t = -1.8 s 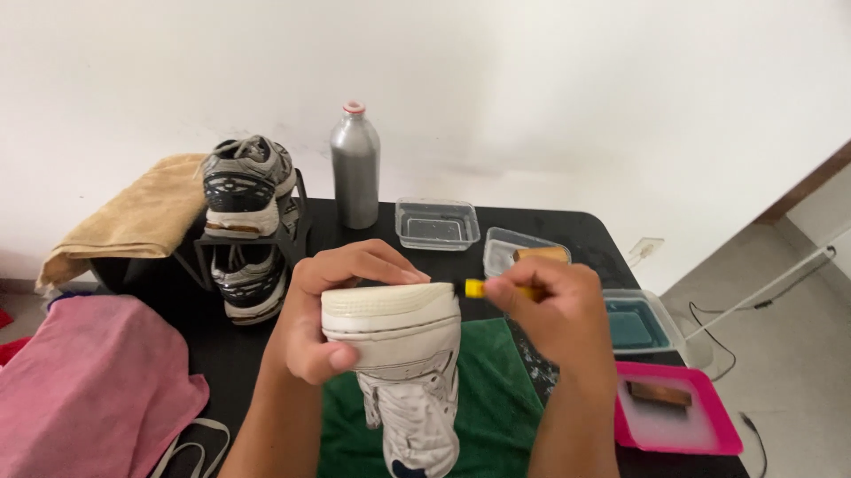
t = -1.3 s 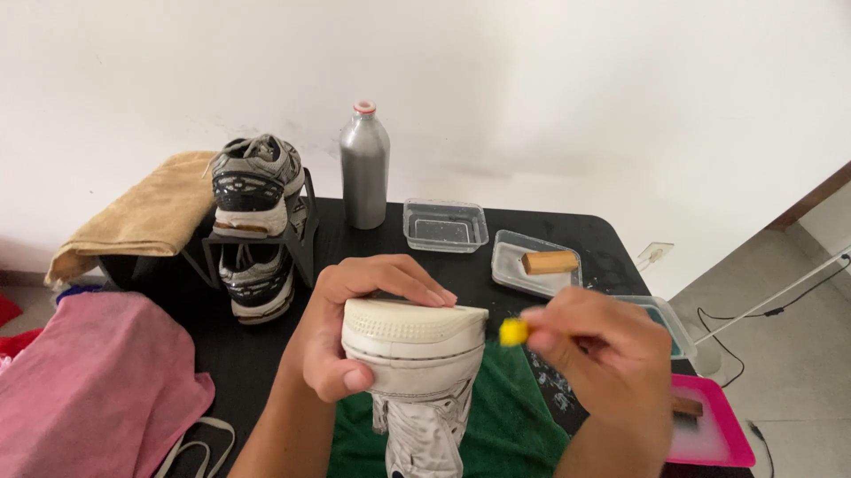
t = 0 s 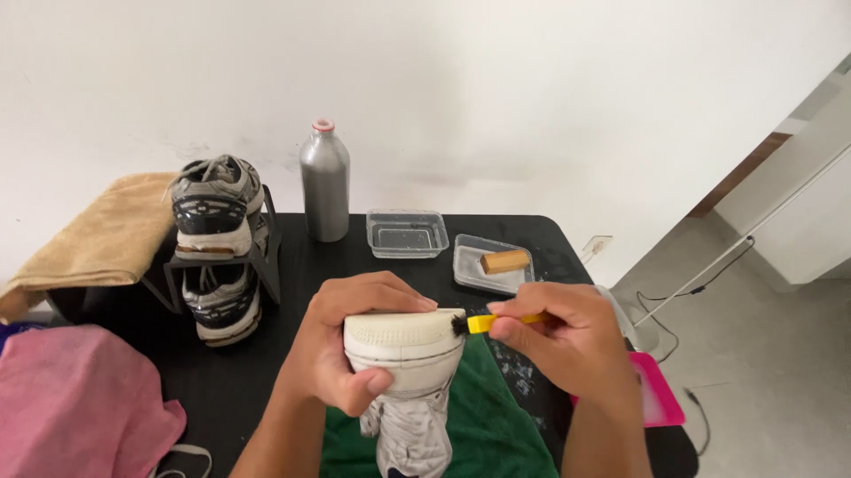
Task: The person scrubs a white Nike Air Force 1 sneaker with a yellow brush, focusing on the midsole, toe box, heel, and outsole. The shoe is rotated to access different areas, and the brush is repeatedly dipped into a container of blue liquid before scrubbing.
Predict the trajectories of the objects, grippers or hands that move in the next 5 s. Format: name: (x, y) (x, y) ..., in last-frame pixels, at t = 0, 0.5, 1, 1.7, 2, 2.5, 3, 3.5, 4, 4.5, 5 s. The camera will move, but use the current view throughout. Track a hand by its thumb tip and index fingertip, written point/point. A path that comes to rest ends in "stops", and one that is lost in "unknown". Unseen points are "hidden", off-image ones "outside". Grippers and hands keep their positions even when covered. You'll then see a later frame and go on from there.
white Nike sneaker: (406, 385) (427, 395) (419, 389) (416, 384) (415, 382) (417, 382) (416, 381) (416, 380) (415, 382) (415, 381) (422, 369)
yellow brush with black bristles: (503, 321) (469, 335) (498, 307) (495, 297) (495, 293) (498, 295) (499, 294) (498, 293) (497, 295) (502, 295) (518, 294)
left hand: (391, 371)/(429, 313) (423, 399)/(454, 331) (410, 392)/(449, 328) (411, 389)/(445, 322) (412, 388)/(443, 325) (414, 390)/(445, 324) (413, 391)/(446, 324) (410, 391)/(444, 324) (410, 388)/(444, 326) (411, 389)/(444, 324) (408, 383)/(441, 320)
right hand: (496, 328)/(493, 317) (465, 343)/(459, 338) (472, 360)/(472, 331) (465, 348)/(458, 310) (470, 350)/(462, 316) (467, 349)/(466, 316) (469, 347)/(472, 323) (467, 345)/(479, 326) (465, 345)/(475, 325) (469, 351)/(482, 326) (574, 336)/(527, 303)

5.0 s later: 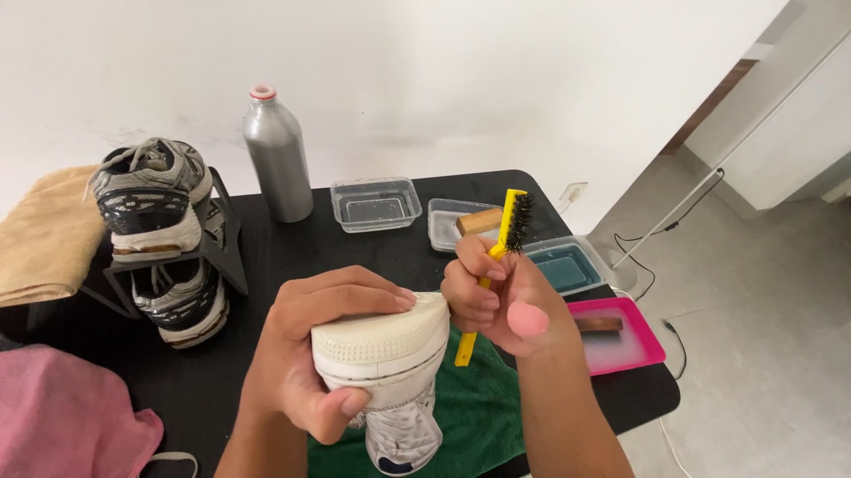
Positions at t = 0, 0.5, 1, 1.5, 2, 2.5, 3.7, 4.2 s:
white Nike sneaker: (387, 374) (376, 363) (380, 349) (367, 372) (361, 372) (370, 381) (341, 407) (361, 364)
yellow brush with black bristles: (489, 272) (498, 237) (460, 274) (452, 276) (488, 264) (472, 318) (455, 310) (463, 302)
left hand: (369, 397)/(407, 314) (344, 383)/(388, 307) (347, 378)/(390, 304) (333, 404)/(394, 318) (328, 405)/(394, 318) (359, 395)/(396, 310) (278, 415)/(365, 334) (290, 348)/(338, 258)
right hand: (551, 316)/(502, 278) (482, 244)/(480, 239) (462, 291)/(466, 289) (453, 298)/(459, 294) (491, 241)/(507, 281) (473, 268)/(519, 325) (454, 275)/(485, 323) (465, 276)/(469, 334)

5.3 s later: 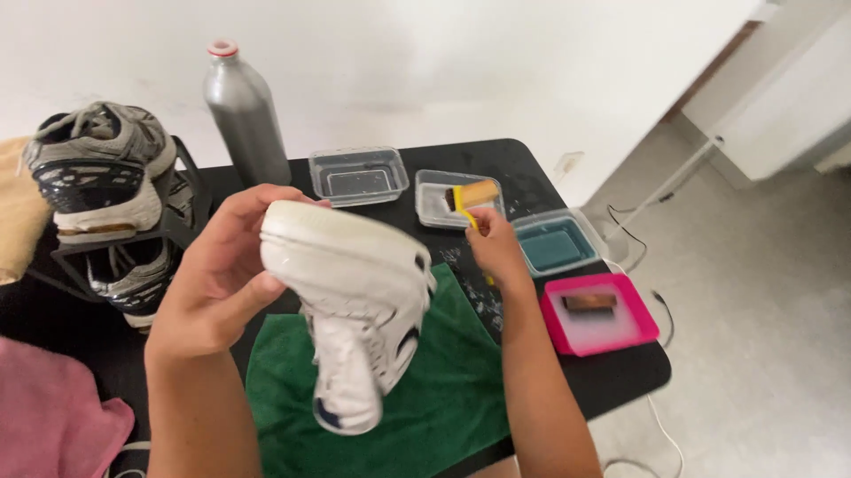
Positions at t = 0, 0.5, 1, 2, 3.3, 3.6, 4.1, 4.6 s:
white Nike sneaker: (354, 300) (373, 292) (351, 334) (403, 319) (303, 320) (292, 320) (290, 328) (285, 318)
yellow brush with black bristles: (472, 227) (451, 215) (462, 219) (488, 214) (396, 272) (397, 289) (395, 283) (434, 265)
left hand: (278, 277)/(295, 196) (324, 282)/(321, 208) (274, 321)/(325, 240) (402, 319)/(386, 234) (133, 302)/(225, 235) (124, 302)/(214, 233) (186, 298)/(212, 261) (155, 271)/(188, 237)
right hand: (471, 228)/(466, 214) (460, 227)/(445, 207) (467, 232)/(466, 227) (501, 198)/(481, 242) (368, 267)/(411, 282) (396, 277)/(428, 309) (385, 278)/(423, 298) (415, 279)/(433, 282)

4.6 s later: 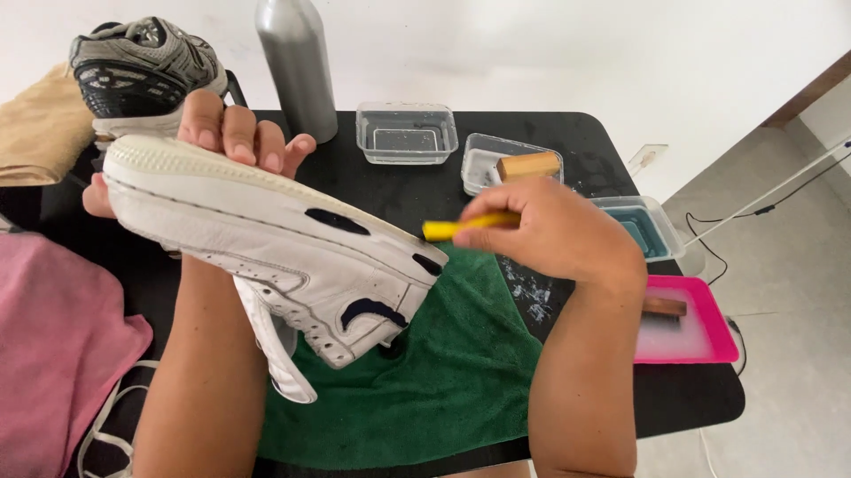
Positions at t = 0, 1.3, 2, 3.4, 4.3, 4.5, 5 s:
white Nike sneaker: (293, 255) (293, 237) (290, 247) (335, 259) (334, 266) (323, 262) (320, 267)
yellow brush with black bristles: (472, 226) (446, 210) (524, 155) (484, 222) (525, 193) (534, 166) (506, 185)
left hand: (151, 171)/(197, 145) (122, 176)/(201, 142) (71, 189)/(216, 150) (250, 155)/(299, 124) (203, 169)/(262, 96) (210, 135)/(252, 88) (207, 136)/(259, 99)
right hand: (447, 238)/(468, 247) (417, 240)/(447, 211) (524, 172)/(525, 166) (484, 235)/(493, 241) (526, 197)/(512, 173) (546, 186)/(531, 161) (515, 197)/(512, 185)

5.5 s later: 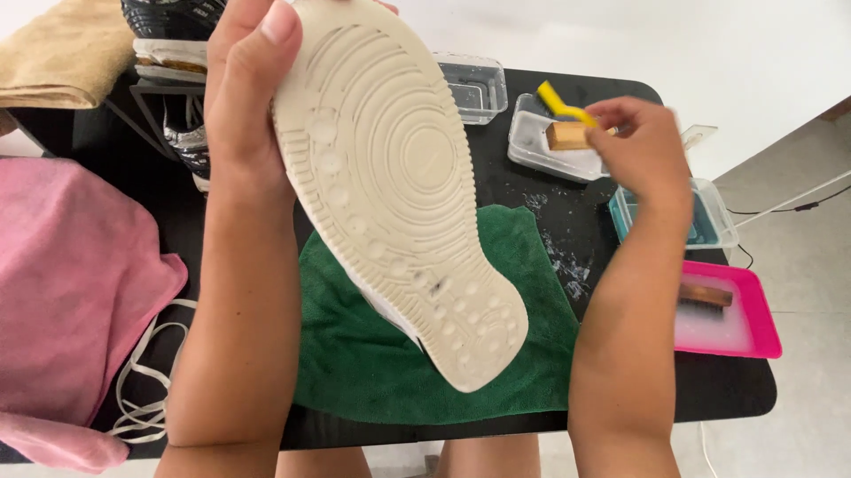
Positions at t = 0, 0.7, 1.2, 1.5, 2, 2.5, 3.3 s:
white Nike sneaker: (399, 199) (382, 186) (373, 174) (375, 173) (375, 171) stops
yellow brush with black bristles: (581, 117) (523, 276) (517, 248) (480, 169) (521, 290) (553, 319) (538, 322)
left hand: (285, 19)/outside (264, 17)/(260, 42) (257, 12)/(278, 6) (257, 10)/(286, 5) (264, 15)/(275, 27) (260, 10)/(255, 40) (260, 12)/(254, 35)
right hand: (593, 134)/(584, 115) (522, 291)/(517, 286) (515, 262)/(501, 260) (489, 171)/(461, 161) (506, 303)/(509, 305) (537, 328)/(534, 324) (527, 335)/(521, 325)

